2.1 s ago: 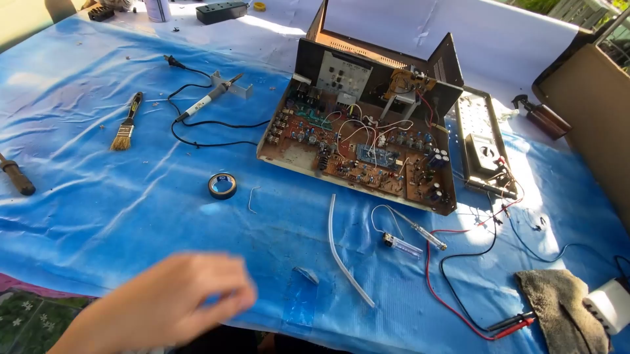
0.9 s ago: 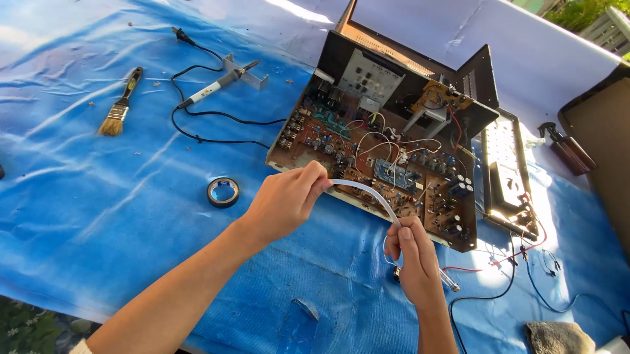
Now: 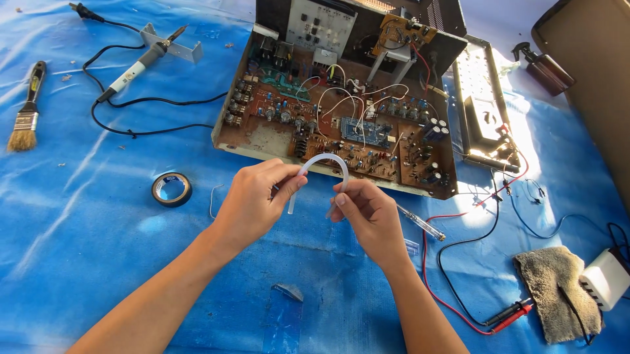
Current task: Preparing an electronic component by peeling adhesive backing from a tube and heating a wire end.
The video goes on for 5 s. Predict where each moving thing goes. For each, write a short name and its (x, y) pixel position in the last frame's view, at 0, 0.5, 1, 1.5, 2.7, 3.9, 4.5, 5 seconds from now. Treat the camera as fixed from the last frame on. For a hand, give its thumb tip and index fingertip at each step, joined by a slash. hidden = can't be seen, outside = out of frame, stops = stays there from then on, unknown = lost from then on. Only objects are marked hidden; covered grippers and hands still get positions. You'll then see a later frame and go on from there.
translucent white plastic tube: (325, 156) (322, 173) stops
left hand: (304, 177)/(308, 173) (302, 183)/(309, 173) (299, 181)/(307, 171) (298, 180)/(305, 173) (297, 187)/(297, 178) (295, 185)/(294, 177) (296, 187)/(290, 187) (298, 186)/(291, 186)
right hand: (338, 198)/(332, 191) (342, 199)/(339, 190) (341, 199)/(337, 191) (337, 198)/(335, 192) (336, 199)/(341, 197) (331, 204)/(335, 204) (333, 202)/(337, 200) (334, 201)/(340, 200)

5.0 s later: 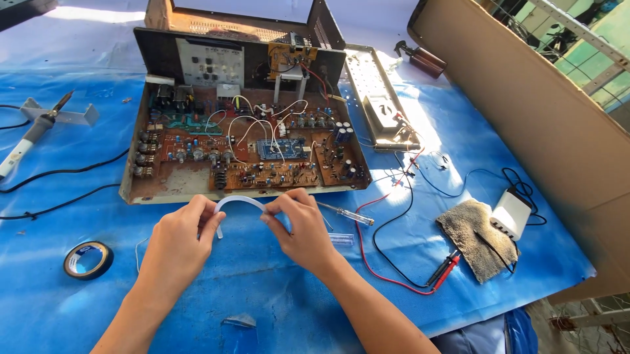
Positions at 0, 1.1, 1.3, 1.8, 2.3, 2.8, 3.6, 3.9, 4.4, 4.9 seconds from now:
left hand: (223, 217)/(217, 219) (218, 210)/(219, 212) (216, 211)/(216, 212) (219, 211)/(219, 215) (216, 211)/(218, 216) (216, 209)/(215, 216) (211, 216)/(207, 211) (210, 219)/(206, 217) (208, 222)/(202, 221) (211, 222)/(204, 223)

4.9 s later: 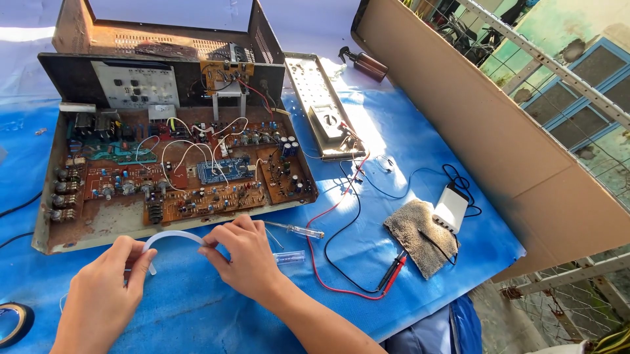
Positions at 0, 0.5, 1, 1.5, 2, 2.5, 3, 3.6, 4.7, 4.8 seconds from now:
translucent white plastic tube: (172, 233) (171, 232) (171, 230) (167, 232) (165, 235) (167, 243) (169, 243) (185, 256) (186, 257) (195, 244)
left hand: (153, 258)/(146, 260) (152, 254)/(143, 258) (151, 255)/(146, 256) (149, 253)/(141, 252) (146, 253)/(137, 248) (152, 254)/(146, 252) (159, 258)/(152, 254) (159, 261)/(158, 244) (187, 269)/(157, 256) (185, 270)/(157, 253)
right hand: (198, 252)/(206, 250) (199, 249)/(206, 246) (199, 250)/(204, 246) (197, 248)/(203, 244) (196, 252)/(204, 247) (195, 251)/(203, 246) (197, 244)/(204, 241) (195, 250)/(201, 247) (228, 274)/(199, 258) (235, 244)/(210, 246)

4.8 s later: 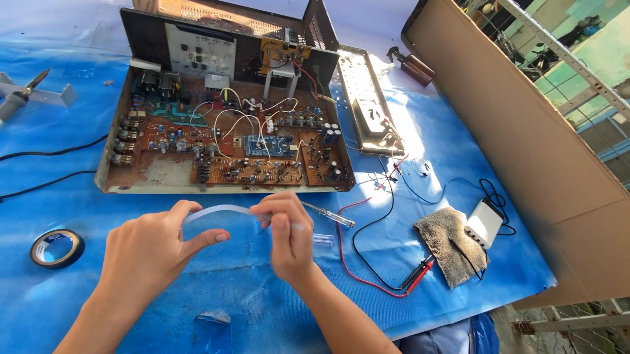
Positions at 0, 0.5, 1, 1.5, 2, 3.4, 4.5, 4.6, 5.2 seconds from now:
translucent white plastic tube: (238, 209) (273, 286) (271, 293) (277, 294) (285, 290) (296, 279) (302, 282) (298, 280) (291, 276)
left hand: (224, 233)/(197, 214) (218, 223)/(227, 212) (225, 229)/(240, 225) (231, 238)/(237, 238) (227, 245)/(230, 247) (224, 254)/(224, 253) (232, 271)/(229, 269) (232, 269)/(229, 270) (234, 255)/(228, 256)
right hand: (281, 214)/(255, 212) (264, 211)/(258, 244) (236, 238)/(248, 270) (237, 244)/(257, 273) (233, 251)/(265, 270) (239, 255)/(248, 265) (242, 267)/(245, 276) (235, 266)/(251, 278) (245, 251)/(251, 267)

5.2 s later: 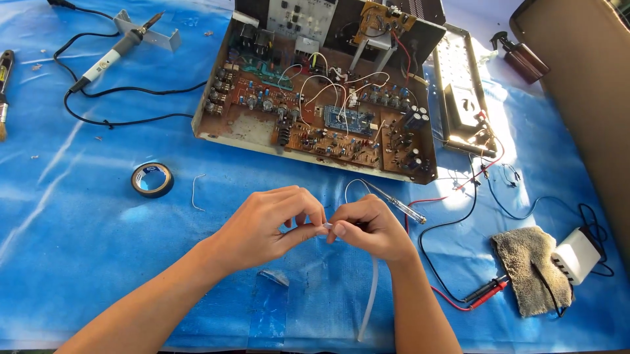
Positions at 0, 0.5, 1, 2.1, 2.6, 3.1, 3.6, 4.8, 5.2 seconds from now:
translucent white plastic tube: (375, 263) (377, 265) (377, 264) (365, 263) (366, 257) (367, 258) (369, 261) (356, 255) (358, 256)
left hand: (320, 227)/(317, 228) (323, 229)/(322, 233) (323, 233)/(318, 233) (315, 223)/(309, 224) (310, 202)/(291, 206) (311, 196)/(321, 193) (312, 210)/(310, 217) (278, 209)/(280, 212) (281, 207)/(283, 213)
right hand: (329, 225)/(330, 242) (327, 229)/(331, 247) (331, 225)/(327, 244) (327, 215)/(324, 234) (339, 199)/(330, 220) (336, 201)/(328, 221) (325, 212)/(321, 230) (331, 221)/(316, 234) (332, 221)/(317, 232)

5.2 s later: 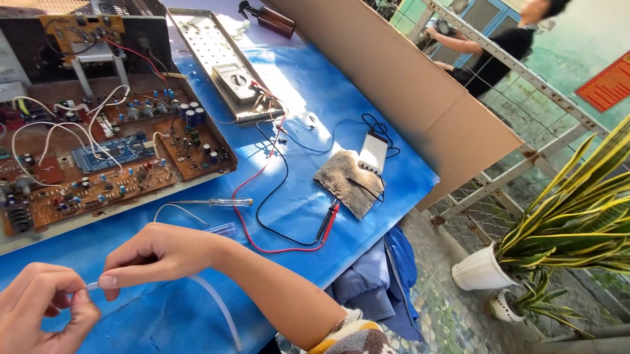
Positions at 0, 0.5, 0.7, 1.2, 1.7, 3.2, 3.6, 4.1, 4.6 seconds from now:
translucent white plastic tube: (196, 278) (196, 280) (193, 283) (191, 285) (188, 291) (162, 311) (162, 308) (163, 306) (165, 301)
left hand: (79, 294)/(83, 298) (60, 292)/(62, 292) (94, 292)/(93, 273) (94, 291)/(90, 296) (96, 294)/(90, 301) (67, 286)/(56, 295) (68, 284)/(57, 290) (70, 284)/(61, 288) (72, 281)/(70, 276)
right hand: (111, 281)/(111, 300) (108, 277)/(111, 295) (102, 279)/(109, 296) (98, 280)/(108, 301) (96, 285)/(109, 306) (91, 269)/(105, 302) (91, 271)/(101, 302) (96, 266)/(112, 298) (91, 263)/(102, 295)

